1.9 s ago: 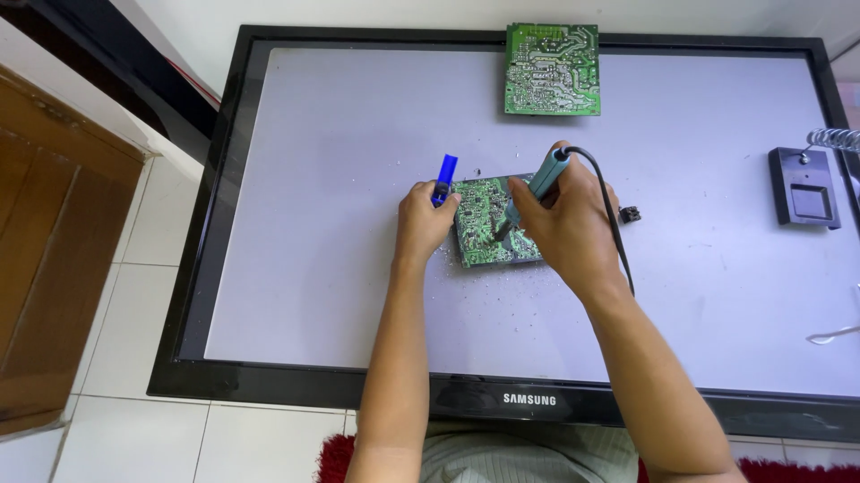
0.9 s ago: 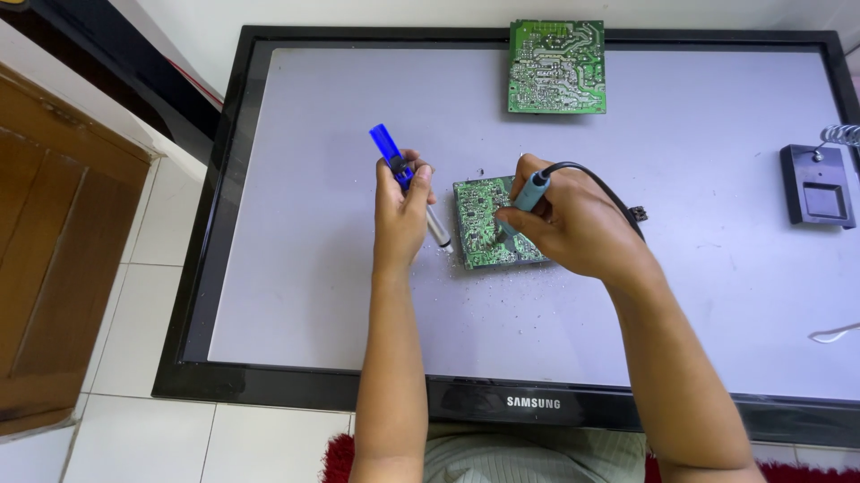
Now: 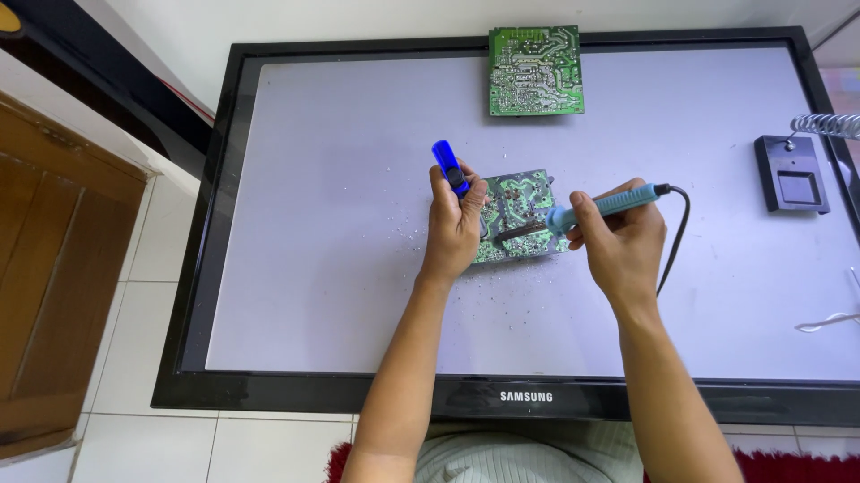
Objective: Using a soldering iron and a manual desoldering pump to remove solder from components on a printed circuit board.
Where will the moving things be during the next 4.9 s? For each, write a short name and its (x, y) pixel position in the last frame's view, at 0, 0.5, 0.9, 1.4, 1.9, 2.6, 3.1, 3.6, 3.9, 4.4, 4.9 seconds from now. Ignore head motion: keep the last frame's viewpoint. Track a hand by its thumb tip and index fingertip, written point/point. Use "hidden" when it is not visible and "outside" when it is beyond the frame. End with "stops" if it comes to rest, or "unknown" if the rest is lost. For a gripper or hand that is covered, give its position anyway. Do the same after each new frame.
light blue soldering iron: (578, 215) (582, 216) (572, 200) (559, 187) (537, 176) (551, 187) (579, 233) (594, 242) (596, 235) (613, 231) (619, 233)
blue desoldering pump: (460, 185) (475, 192) (412, 204) (432, 205) (431, 205) (431, 206) (431, 207) (430, 207) (427, 229) (438, 209) (414, 216)
green circuit board with dark edges: (508, 217) (508, 217) (508, 217) (508, 217) (508, 217) (508, 217) (508, 217) (496, 219) (492, 220) (495, 221) (487, 234)
left hand: (480, 180)/(470, 175) (498, 188)/(493, 182) (434, 193)/(420, 186) (450, 207)/(441, 200) (450, 209)/(441, 204) (448, 209)/(439, 206) (443, 209)/(437, 207) (444, 215)/(425, 175) (451, 238)/(437, 243) (459, 212)/(435, 190) (435, 223)/(417, 211)
right hand: (572, 196)/(590, 212) (580, 203)/(599, 205) (578, 184)/(597, 176) (558, 173)/(581, 158) (535, 171)/(553, 147) (547, 180)/(568, 164) (588, 217)/(615, 220) (611, 222)/(636, 229) (609, 217)/(633, 223) (628, 212)/(656, 225) (637, 215)/(660, 220)

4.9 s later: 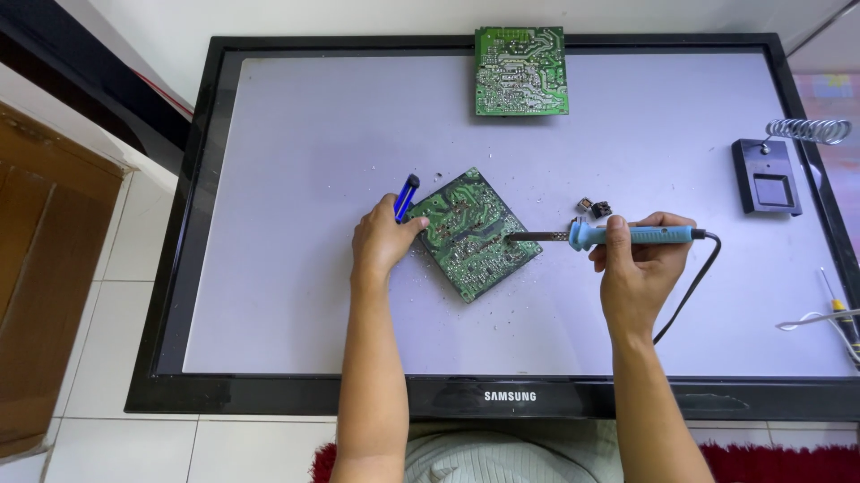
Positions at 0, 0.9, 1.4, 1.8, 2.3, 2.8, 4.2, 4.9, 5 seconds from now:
light blue soldering iron: (602, 235) (573, 203) (541, 200) (542, 199) (547, 194) (580, 232) (587, 225) (554, 211) (555, 212)
blue desoldering pump: (399, 216) (407, 218) (405, 219) (368, 180) (448, 182) (458, 188) (369, 179) (428, 182) (442, 185)
left hand: (421, 223)/(403, 211) (426, 230)/(415, 213) (423, 230)/(412, 211) (380, 160)/(369, 159) (463, 168)/(452, 160) (475, 179)/(464, 173) (376, 173)/(384, 177) (438, 170)/(434, 162) (455, 173)/(449, 164)
right hand: (619, 217)/(642, 222) (563, 191)/(594, 188) (534, 208)/(546, 195) (531, 206)/(544, 191) (535, 188)/(565, 189) (567, 237)/(573, 224) (584, 214)/(597, 213) (547, 217)/(547, 203) (548, 223)/(548, 207)

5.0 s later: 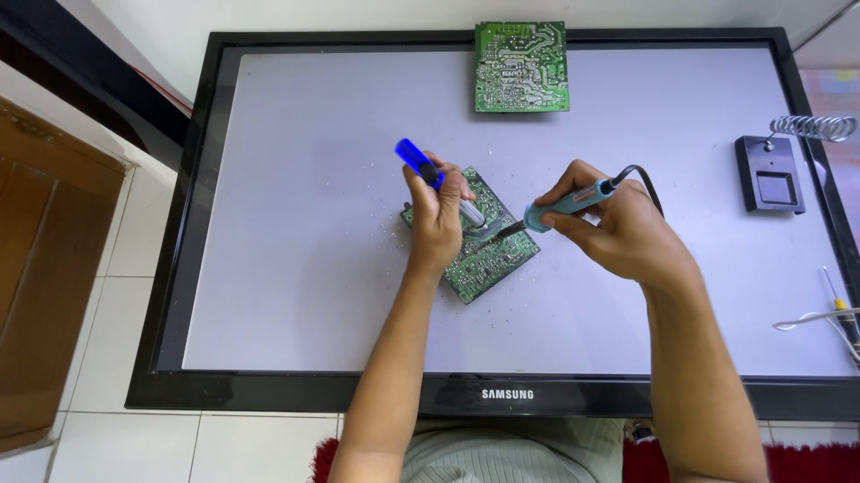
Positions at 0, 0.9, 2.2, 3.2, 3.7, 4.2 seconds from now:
light blue soldering iron: (552, 211) (604, 218) (575, 234) (565, 193) (611, 219) (627, 232)
blue desoldering pump: (439, 182) (477, 189) (372, 172) (399, 200) (402, 197) (390, 204)
green circuit board with dark edges: (470, 235) (470, 235) (470, 235) (474, 234) (478, 230) (480, 208)
left hand: (452, 171)/(446, 162) (499, 190)/(489, 179) (371, 164)/(393, 173) (419, 207)/(411, 200) (428, 205)/(425, 194) (421, 201)/(417, 194)
right hand: (545, 222)/(545, 205) (603, 206)/(615, 211) (562, 239)/(586, 229) (556, 176)/(576, 185) (625, 199)/(640, 215) (645, 216)/(659, 225)

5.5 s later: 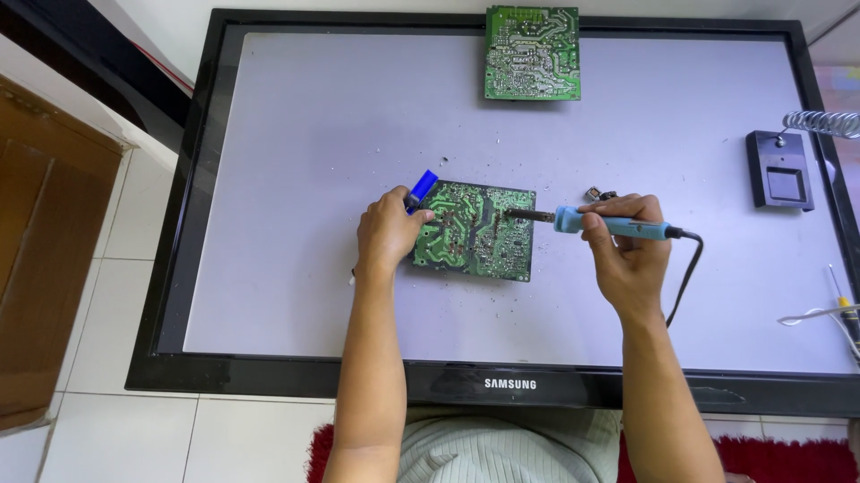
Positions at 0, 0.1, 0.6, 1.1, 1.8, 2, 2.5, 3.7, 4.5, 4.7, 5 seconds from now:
light blue soldering iron: (589, 223) (591, 221) (587, 218) (592, 214) (584, 184) (569, 163) (533, 151) (592, 185) (612, 208) (610, 209) (611, 202)
blue desoldering pump: (410, 204) (411, 205) (414, 205) (416, 210) (417, 208) (418, 207) (419, 206) (462, 159) (478, 165) (488, 167) (457, 162)
left hand: (429, 217)/(415, 211) (429, 216)/(415, 210) (429, 216)/(418, 208) (429, 220)/(420, 175) (438, 223)/(429, 178) (441, 223)/(429, 178) (440, 225)/(430, 181) (479, 148)/(470, 146) (500, 161)/(489, 157) (512, 166)/(507, 161) (475, 154)/(474, 146)
right hand: (586, 213)/(600, 212) (590, 212)/(602, 211) (592, 207)/(601, 208) (601, 199)/(609, 204) (575, 170)/(595, 175) (554, 149)/(577, 156) (515, 151)/(537, 154) (586, 175)/(597, 179) (616, 187)/(622, 198) (616, 192)/(622, 199) (619, 189)/(635, 188)

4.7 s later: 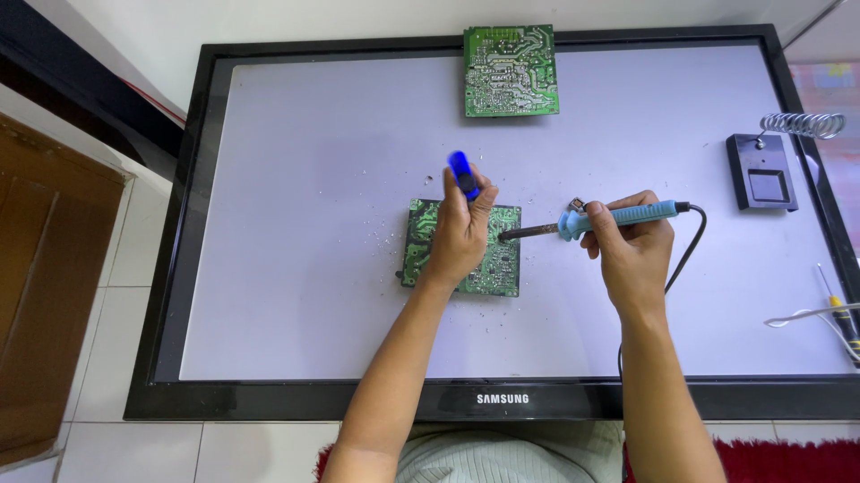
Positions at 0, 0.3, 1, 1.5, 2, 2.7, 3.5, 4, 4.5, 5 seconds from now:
light blue soldering iron: (590, 221) (590, 214) (582, 212) (564, 222) (564, 213) (547, 210) (542, 195) (530, 201) (491, 159) (520, 165)
blue desoldering pump: (468, 186) (436, 184) (401, 210) (392, 219) (405, 223) (413, 228) (413, 231) (412, 230) (412, 231) (376, 201)
left hand: (490, 185)/(485, 179) (453, 176)/(453, 167) (418, 215)/(412, 204) (415, 223)/(409, 222) (425, 235)/(424, 227) (430, 243)/(430, 238) (430, 243)/(431, 237) (430, 243)/(431, 238) (431, 243)/(432, 238) (396, 185)/(387, 189)
right hand: (594, 205)/(601, 211) (596, 202)/(612, 200) (588, 196)/(610, 196) (569, 210)/(588, 210) (569, 197)/(587, 201) (546, 192)/(569, 200) (542, 171)/(560, 178) (533, 181)/(553, 185) (477, 146)/(501, 136) (515, 145)/(535, 141)

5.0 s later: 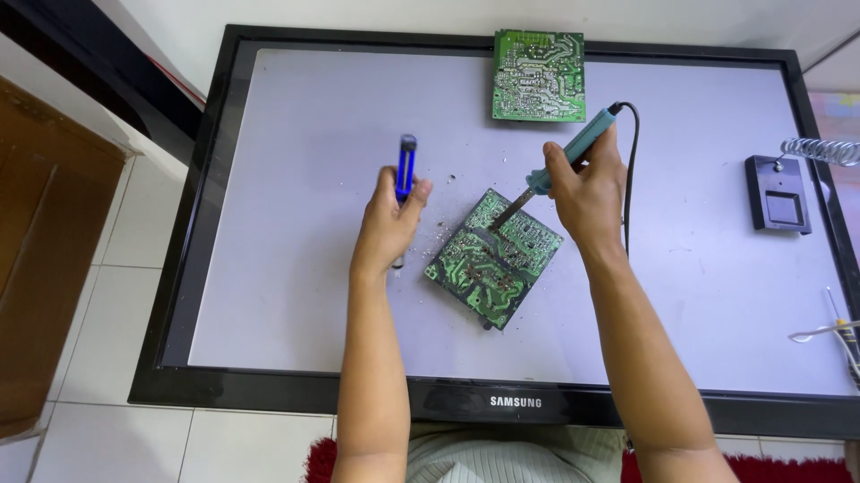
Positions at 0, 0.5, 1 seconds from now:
light blue soldering iron: (554, 169) (555, 174) (563, 199)
blue desoldering pump: (403, 196) (406, 174) (405, 194)
left hand: (427, 181)/(414, 185) (414, 164)/(416, 147) (372, 181)/(421, 205)
right hand: (550, 149)/(572, 147) (549, 155)/(573, 153) (560, 198)/(568, 187)

